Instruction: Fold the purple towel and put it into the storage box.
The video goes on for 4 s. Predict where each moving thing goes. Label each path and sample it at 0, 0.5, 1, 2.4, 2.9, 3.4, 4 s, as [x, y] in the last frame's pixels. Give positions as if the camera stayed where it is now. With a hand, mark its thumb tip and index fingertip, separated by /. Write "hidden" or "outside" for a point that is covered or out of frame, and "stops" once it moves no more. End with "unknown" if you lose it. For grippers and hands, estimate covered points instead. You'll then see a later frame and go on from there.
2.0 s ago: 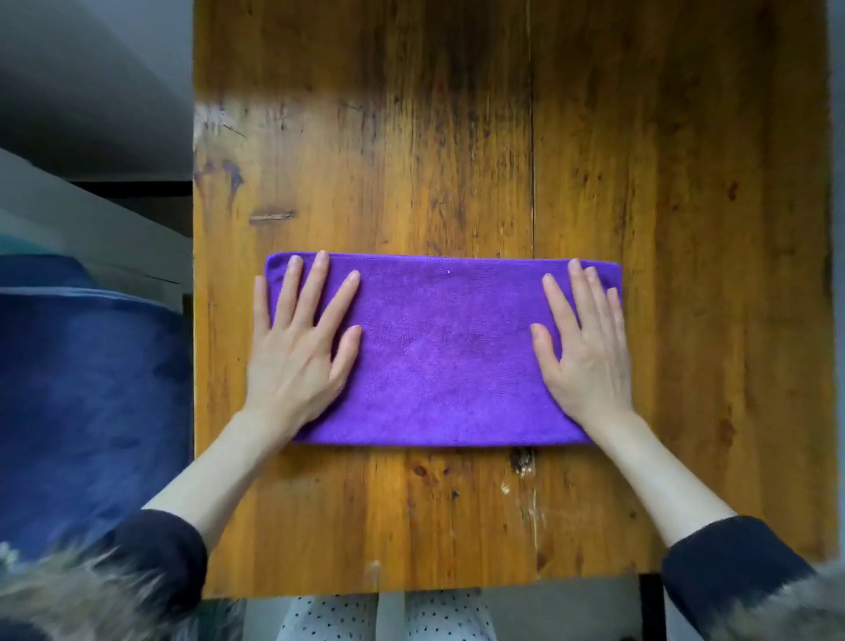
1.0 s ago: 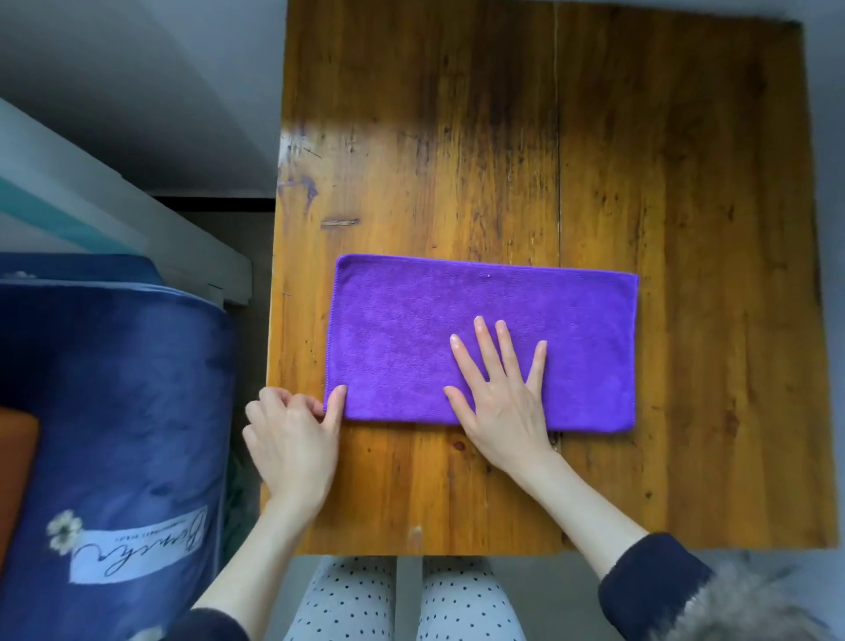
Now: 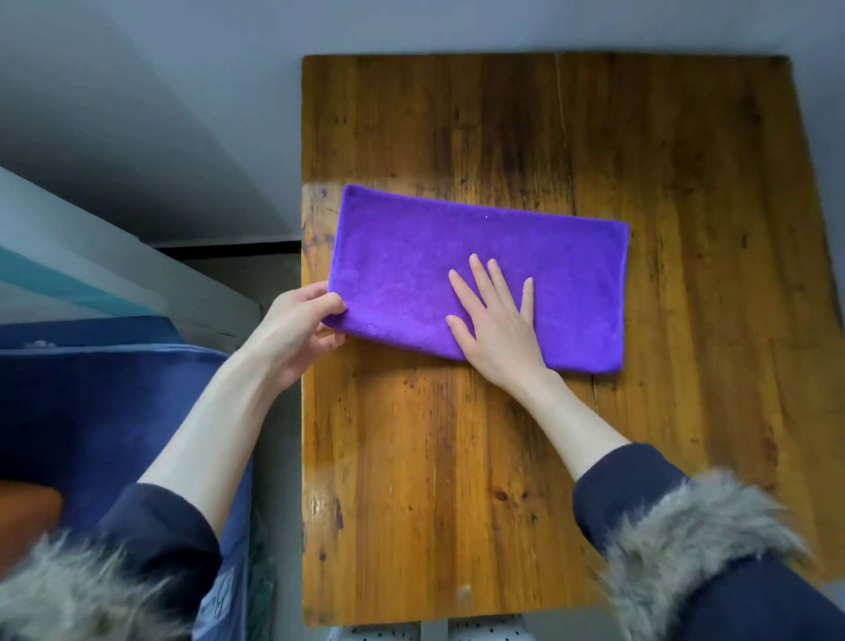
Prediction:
purple towel: [478, 278] [556, 269] [541, 290] [540, 329] [530, 340] [529, 339] [513, 424]
left hand: [346, 308]/[360, 291] [569, 278]/[564, 222] [536, 354]/[532, 301] [546, 384]/[540, 366] [522, 353]/[499, 302] [484, 347]/[449, 337] [460, 443]/[440, 424]
right hand: [449, 312]/[455, 265] [613, 331]/[600, 317] [595, 277]/[589, 294] [604, 361]/[616, 370] [560, 323]/[571, 273] [593, 310]/[604, 299] [562, 401]/[566, 385]

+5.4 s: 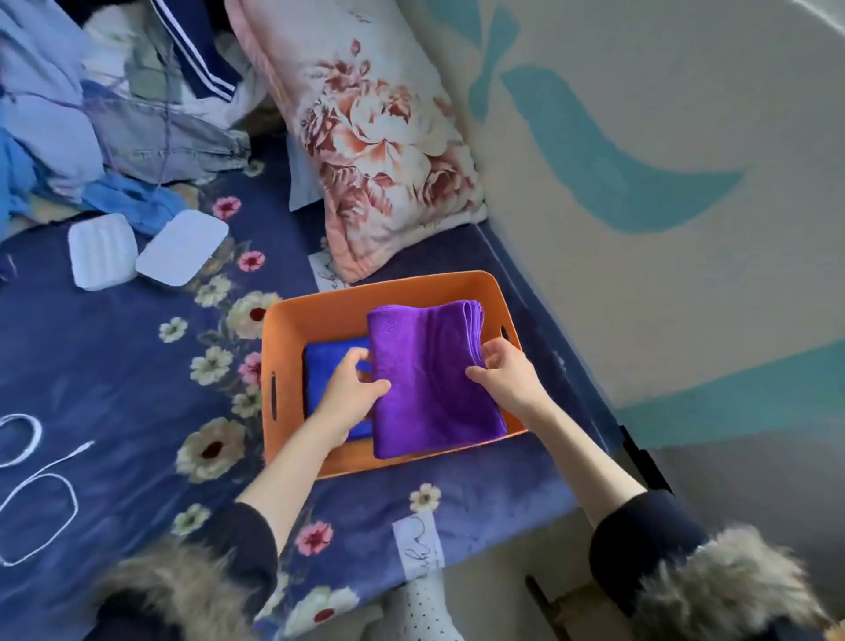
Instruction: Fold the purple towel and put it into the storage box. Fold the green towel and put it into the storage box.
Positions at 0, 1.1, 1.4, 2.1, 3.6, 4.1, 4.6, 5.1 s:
left hand: [389, 383]/[380, 360] [417, 386]/[402, 350] [430, 409]/[418, 347] [411, 390]/[408, 356] unknown
right hand: [468, 369]/[475, 357] [456, 380]/[461, 331] [456, 403]/[445, 338] [446, 384]/[453, 348] unknown

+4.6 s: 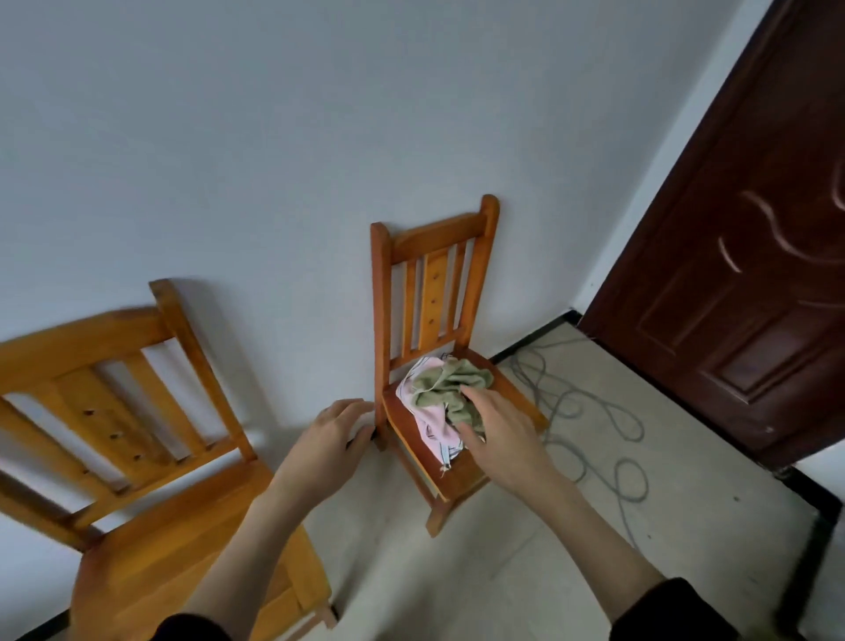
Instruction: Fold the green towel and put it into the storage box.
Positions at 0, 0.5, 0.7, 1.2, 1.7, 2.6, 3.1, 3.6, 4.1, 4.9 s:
green striped towel: [452, 390] [452, 390] [452, 390] [452, 390] [463, 394] [465, 393] [488, 328] [504, 249] [505, 267] hidden
left hand: [374, 420]/[378, 402] [443, 398]/[439, 386] [449, 399]/[442, 390] [434, 406]/[423, 388] [429, 397]/[424, 379] [433, 390]/[431, 388] [469, 296]/[475, 295] [457, 220]/[458, 214] [407, 236]/[413, 254] unknown
right hand: [458, 416]/[461, 383] [495, 365]/[490, 350] [488, 354]/[481, 343] [450, 378]/[436, 369] [451, 378]/[443, 377] [463, 358]/[466, 359] [504, 291]/[502, 291] [531, 174]/[529, 180] [498, 153]/[489, 154] unknown

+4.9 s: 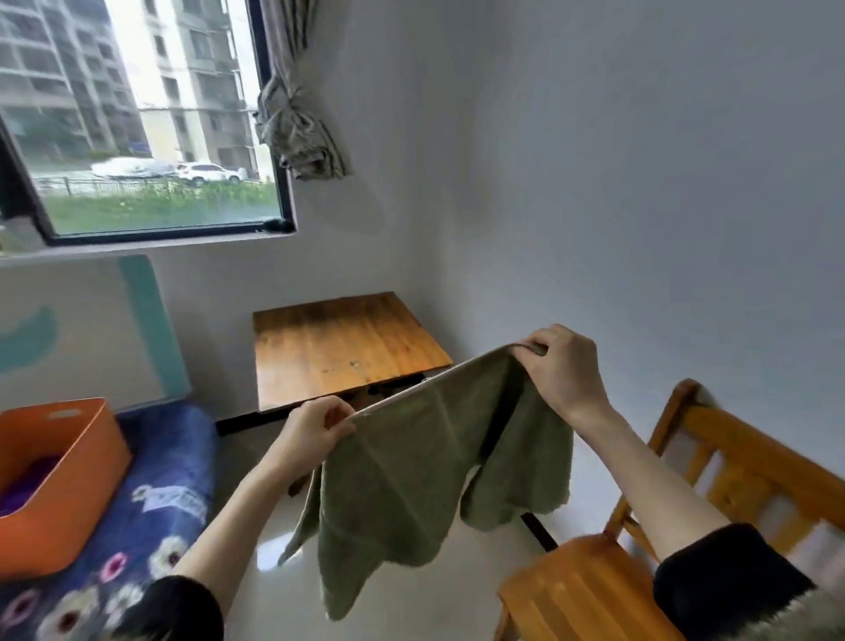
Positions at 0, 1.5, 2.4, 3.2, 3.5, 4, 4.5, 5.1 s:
green striped towel: [429, 456] [320, 310] [339, 316] [333, 332] [326, 328] [327, 329] [332, 333] [332, 333]
left hand: [355, 425]/[359, 424] [281, 308]/[280, 309] [305, 310]/[305, 310] [273, 347]/[272, 348] [262, 332]/[262, 330] [251, 333]/[249, 329] [273, 341]/[268, 339] [363, 343]/[364, 340]
right hand: [512, 345]/[516, 353] [375, 281]/[381, 286] [371, 292]/[374, 291] [306, 343]/[314, 338] [308, 346]/[315, 340] [308, 347]/[315, 341] [308, 347]/[315, 339] [384, 341]/[390, 337]

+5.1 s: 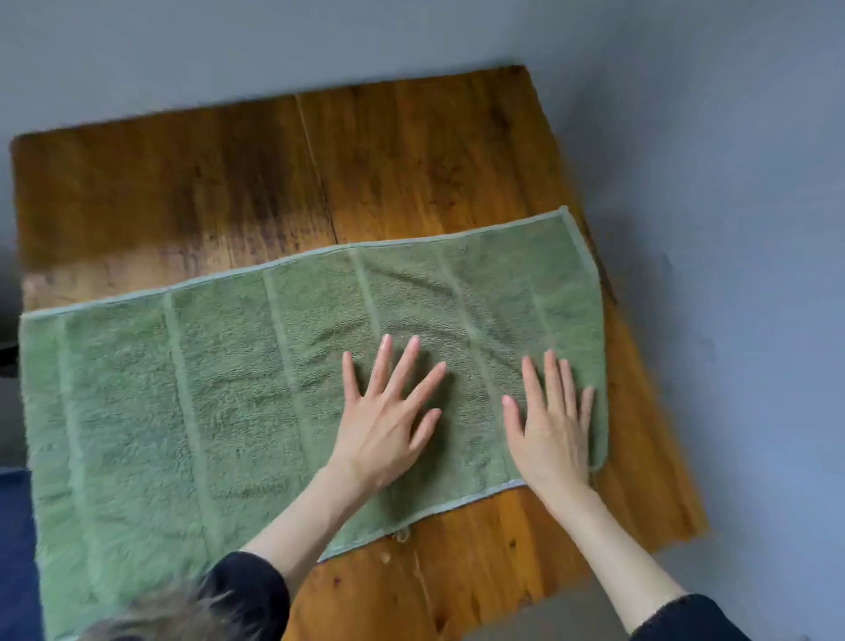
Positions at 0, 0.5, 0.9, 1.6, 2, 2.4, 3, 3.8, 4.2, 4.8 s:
green striped towel: [323, 390] [388, 379] [382, 381] [397, 386] [471, 356] [529, 384] [580, 384] [255, 591] [291, 479] [317, 451]
left hand: [434, 409]/[435, 366] [475, 413]/[469, 369] [476, 413]/[468, 369] [493, 376]/[483, 348] [612, 352]/[671, 348] [624, 309]/[617, 299] [587, 173]/[599, 173] [85, 342]/[112, 339] [53, 462]/[91, 446] [172, 518]/[194, 460]
right hand: [505, 396]/[525, 358] [593, 394]/[599, 398] [572, 390]/[567, 391] [582, 393]/[597, 392] [653, 404]/[652, 406] [703, 384]/[700, 389] [791, 318]/[789, 317] outside outside [357, 575]/[329, 505]

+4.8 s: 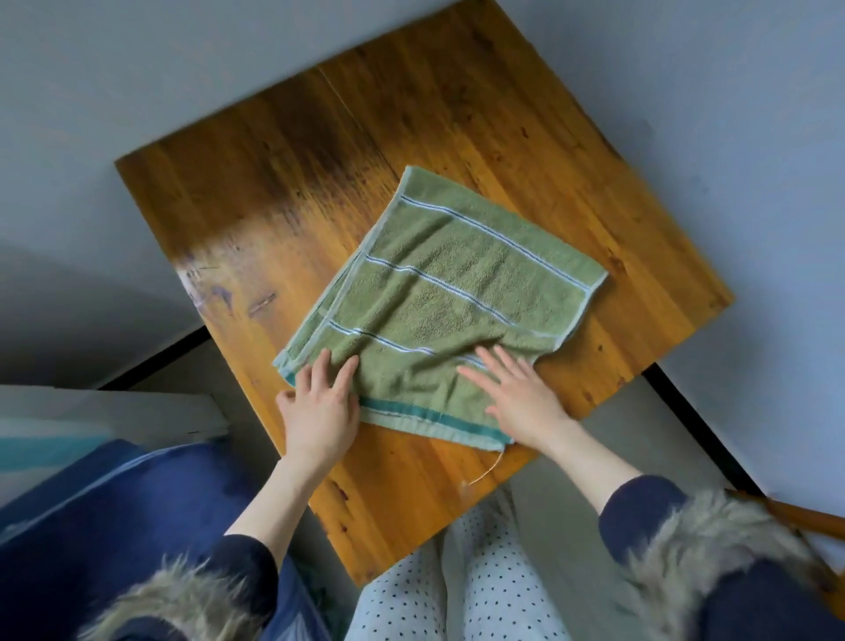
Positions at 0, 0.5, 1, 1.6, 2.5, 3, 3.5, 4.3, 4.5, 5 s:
green striped towel: [442, 311] [457, 306] [459, 308] [465, 303] outside outside outside outside outside [408, 61]
left hand: [351, 395]/[349, 355] [341, 412]/[334, 406] [352, 411]/[342, 424] [333, 393]/[317, 401] unknown
right hand: [493, 400]/[458, 356] [568, 380]/[581, 371] [557, 389]/[574, 409] [583, 374]/[573, 371] unknown

